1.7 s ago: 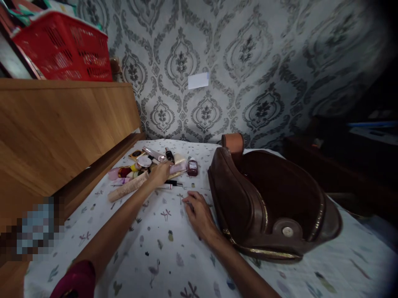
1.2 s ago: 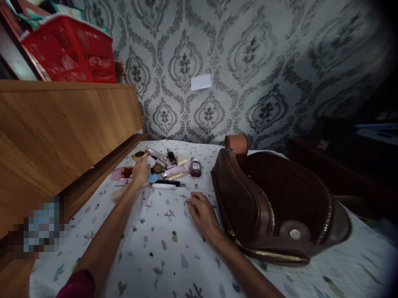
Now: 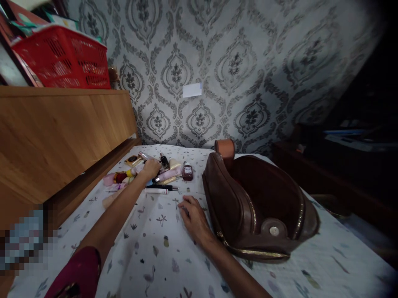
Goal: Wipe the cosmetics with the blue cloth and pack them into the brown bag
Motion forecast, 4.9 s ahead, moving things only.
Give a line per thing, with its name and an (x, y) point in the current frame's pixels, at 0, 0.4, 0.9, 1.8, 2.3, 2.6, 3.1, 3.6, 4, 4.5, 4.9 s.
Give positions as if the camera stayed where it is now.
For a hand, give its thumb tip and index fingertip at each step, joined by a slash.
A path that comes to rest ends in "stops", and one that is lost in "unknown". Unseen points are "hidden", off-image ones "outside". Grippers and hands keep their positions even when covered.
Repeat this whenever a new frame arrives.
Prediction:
blue cloth: (146, 181) (149, 180) (157, 210) (175, 202) (169, 206) (169, 209) (179, 215) (163, 205) (164, 208) (167, 210) (177, 221)
foundation bottle with black cap: hidden hidden (168, 190) (173, 200) (176, 205) (180, 213) (186, 220) (173, 216) (176, 215) (181, 211) (191, 213)
left hand: (164, 169)/(162, 163) (156, 163)/(155, 160) (164, 198)/(168, 188) (176, 208)/(172, 197) (170, 216)/(177, 201) (174, 219)/(178, 207) (182, 219)/(182, 210) (170, 204)/(166, 205) (169, 227)/(170, 207) (177, 222)/(174, 210) (181, 227)/(187, 205)
right hand: (183, 209)/(177, 207) (183, 209)/(177, 207) (182, 212)/(180, 192) (185, 213)/(175, 200) (180, 210)/(171, 194) (180, 220)/(178, 201) (177, 224)/(180, 216) (178, 224)/(180, 213) (178, 222)/(181, 210) (179, 216)/(184, 195) (181, 214)/(188, 195)

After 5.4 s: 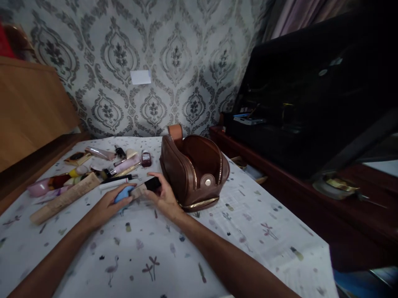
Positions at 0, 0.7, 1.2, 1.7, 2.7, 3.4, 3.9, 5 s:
blue cloth: (123, 195) (129, 199) (138, 199) (132, 198) (129, 197) (131, 199) (127, 203) (140, 173)
foundation bottle with black cap: (145, 188) (147, 190) (148, 191) (146, 192) (139, 196) (138, 209) (143, 190) (161, 162)
left hand: (134, 196)/(138, 184) (137, 201)/(134, 195) (145, 204)/(146, 183) (140, 207)/(137, 195) (136, 195)/(133, 201) (137, 193)/(139, 185) (136, 195)/(140, 194) (148, 165)/(146, 170)
right hand: (144, 192)/(147, 174) (144, 187)/(153, 175) (142, 197)/(145, 180) (142, 194)/(147, 179) (136, 200)/(145, 180) (130, 205)/(133, 203) (145, 189)/(143, 182) (160, 170)/(160, 146)

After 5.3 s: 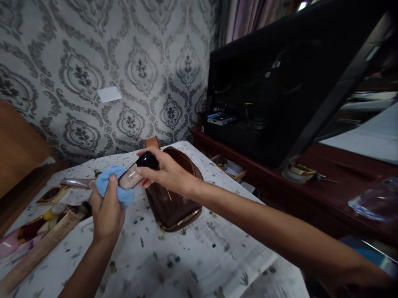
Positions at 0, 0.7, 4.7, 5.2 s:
blue cloth: (114, 185) hidden hidden (148, 171)
foundation bottle with black cap: (137, 171) (164, 154) hidden hidden
right hand: (132, 170)/(136, 157) (163, 155)/(162, 146) unknown

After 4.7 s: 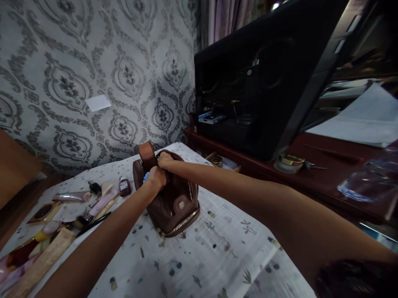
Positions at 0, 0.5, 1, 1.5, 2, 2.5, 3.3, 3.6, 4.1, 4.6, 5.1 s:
blue cloth: hidden (143, 177) (142, 174) (153, 174) (155, 173) (155, 171) (159, 180) (161, 184) (127, 180) (104, 236) (110, 232)

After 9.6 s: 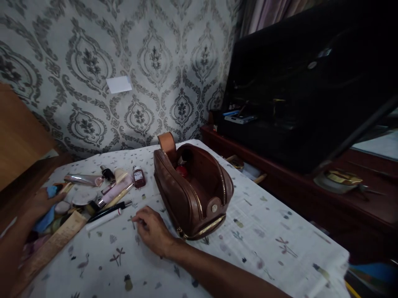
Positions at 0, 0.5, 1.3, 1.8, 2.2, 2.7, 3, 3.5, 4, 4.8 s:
blue cloth: hidden hidden (114, 231) (118, 235) (135, 222) (130, 219) (123, 232) (118, 237) (116, 245) (120, 248)
gold and black square compact: hidden hidden (130, 220) (134, 218) (146, 224) (141, 221) (138, 219) (138, 223) (139, 226) (144, 229)
right hand: (140, 225)/(131, 224) (141, 223)/(132, 224) (132, 217)/(130, 216) (134, 225)/(137, 219) (137, 230)/(138, 222) (136, 230)/(136, 224) (135, 231)/(135, 220) (134, 237)/(134, 216) (139, 234)/(133, 215) (136, 257)/(134, 211)

